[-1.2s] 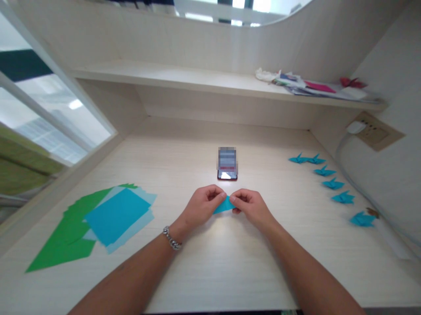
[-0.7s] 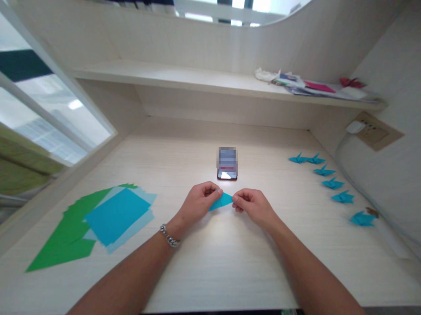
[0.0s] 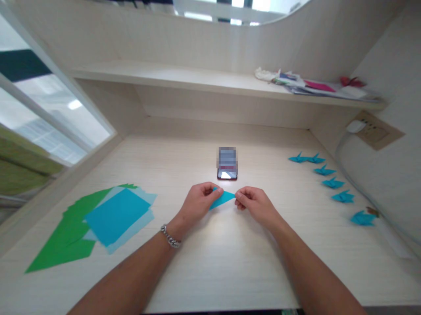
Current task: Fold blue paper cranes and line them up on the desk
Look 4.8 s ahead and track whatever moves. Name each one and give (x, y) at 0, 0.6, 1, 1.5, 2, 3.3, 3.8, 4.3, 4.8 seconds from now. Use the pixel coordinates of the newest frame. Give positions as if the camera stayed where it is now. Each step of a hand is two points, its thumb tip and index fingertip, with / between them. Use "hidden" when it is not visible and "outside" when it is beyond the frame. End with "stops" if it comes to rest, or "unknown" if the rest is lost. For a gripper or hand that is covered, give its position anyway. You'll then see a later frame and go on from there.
partly folded blue origami paper: (222, 198) (222, 198) (226, 208) (216, 194) (221, 197) (241, 201) (236, 207) (235, 203) (231, 196)
left hand: (223, 190)/(222, 196) (224, 192)/(224, 197) (228, 203)/(228, 208) (217, 186)/(216, 192) (221, 190)/(220, 196) (225, 202)/(227, 205) (226, 204)/(230, 207) (229, 197)/(231, 196) (234, 206)/(228, 192)
right hand: (236, 195)/(237, 202) (236, 197)/(236, 202) (233, 204)/(232, 209) (244, 197)/(244, 202) (240, 203)/(237, 205) (245, 188)/(245, 191) (240, 192)/(240, 195) (242, 188)/(241, 191) (233, 194)/(232, 197)

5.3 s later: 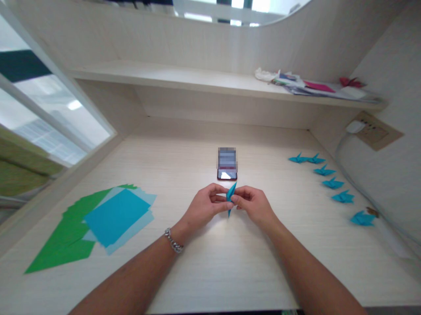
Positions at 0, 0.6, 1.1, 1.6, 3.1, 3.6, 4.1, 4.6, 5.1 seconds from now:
left hand: (233, 206)/(228, 194) (232, 206)/(228, 199) (231, 205)/(230, 202) (231, 205)/(232, 202) (233, 206)/(228, 204) (233, 205)/(230, 197) (229, 195)/(228, 192) (230, 200)/(228, 192) (228, 195)/(225, 192)

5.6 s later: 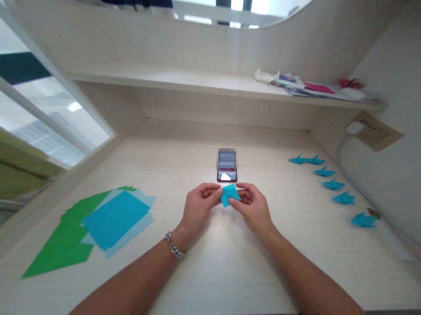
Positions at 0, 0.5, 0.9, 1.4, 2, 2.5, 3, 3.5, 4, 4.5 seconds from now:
partly folded blue origami paper: (230, 195) (230, 196) (229, 199) (230, 201) (231, 204) (231, 205) (231, 206) (232, 206) (234, 201) (235, 199)
left hand: (223, 191)/(220, 188) (231, 201)/(229, 196) (230, 198)/(230, 193) (231, 200)/(229, 199) (231, 198)/(234, 197) (232, 199)/(233, 200) (231, 199)/(233, 201) (232, 200)/(234, 202) (235, 201)/(235, 200) (239, 210)/(234, 210)
right hand: (230, 201)/(237, 186) (235, 198)/(235, 187) (234, 197)/(233, 190) (234, 197)/(236, 191) (234, 197)/(232, 192) (234, 196)/(233, 193) (233, 196)/(231, 197) (234, 195)/(233, 198) (238, 191)/(237, 194) (240, 190)/(238, 193)

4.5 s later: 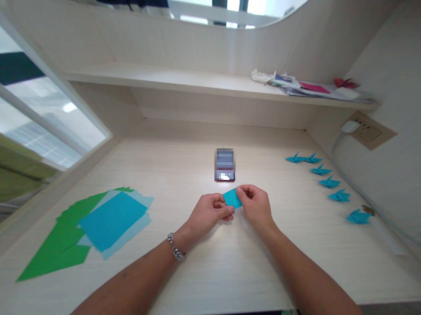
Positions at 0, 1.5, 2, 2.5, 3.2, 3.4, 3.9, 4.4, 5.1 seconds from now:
partly folded blue origami paper: (232, 199) (224, 206) (223, 201) (222, 198) (222, 201) (222, 200) (226, 194) (230, 197) (233, 205)
left hand: (236, 209)/(232, 210) (227, 196)/(226, 200) (222, 193)/(221, 194) (221, 191)/(219, 192) (221, 191)/(220, 193) (222, 192)/(221, 194) (232, 206)/(228, 201) (225, 191)/(227, 203) (234, 204)/(229, 213)
right hand: (238, 190)/(236, 192) (226, 202)/(228, 204) (224, 199)/(225, 197) (220, 202)/(226, 210) (227, 195)/(229, 201) (227, 195)/(230, 202) (228, 196)/(230, 196) (230, 195)/(232, 198) (234, 191)/(234, 197)

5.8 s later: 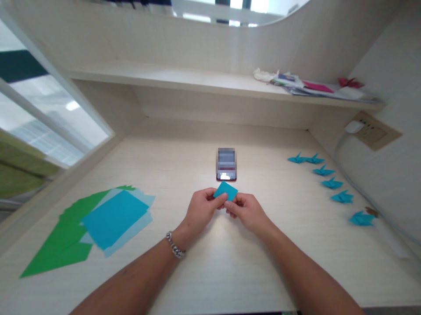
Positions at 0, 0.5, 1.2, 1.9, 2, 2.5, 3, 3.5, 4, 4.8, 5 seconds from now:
partly folded blue origami paper: (226, 192) (225, 194) (227, 207) stops
left hand: (228, 196)/(225, 202) (229, 196)/(226, 204) (227, 194)/(227, 196) (227, 201)/(226, 198) (227, 202)/(227, 199) (225, 201)/(225, 198) (223, 203)/(224, 199) (226, 205)/(228, 201) (224, 200)/(230, 199) (228, 199)/(225, 193) (228, 200)/(225, 194)
right hand: (224, 203)/(228, 210) (235, 190)/(237, 195) (227, 202)/(232, 207) (230, 202)/(230, 200) (230, 202)/(229, 200) (231, 204)/(228, 197) (231, 208)/(229, 200) (229, 206)/(227, 204) stops

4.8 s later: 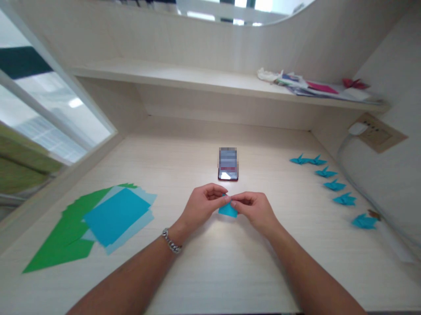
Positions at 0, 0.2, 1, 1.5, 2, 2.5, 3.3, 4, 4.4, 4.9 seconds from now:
partly folded blue origami paper: (228, 208) (228, 209) (228, 208) (227, 209) (225, 209) (225, 209) (225, 206) (226, 198) (226, 198) (228, 205)
left hand: (230, 198)/(228, 193) (230, 200)/(227, 194) (227, 196)/(225, 191) (228, 197)/(224, 190) (229, 198)/(225, 192) (227, 195)/(225, 191) (229, 196)/(225, 188) (231, 202)/(229, 193) (232, 201)/(229, 193) (231, 211)/(231, 196)

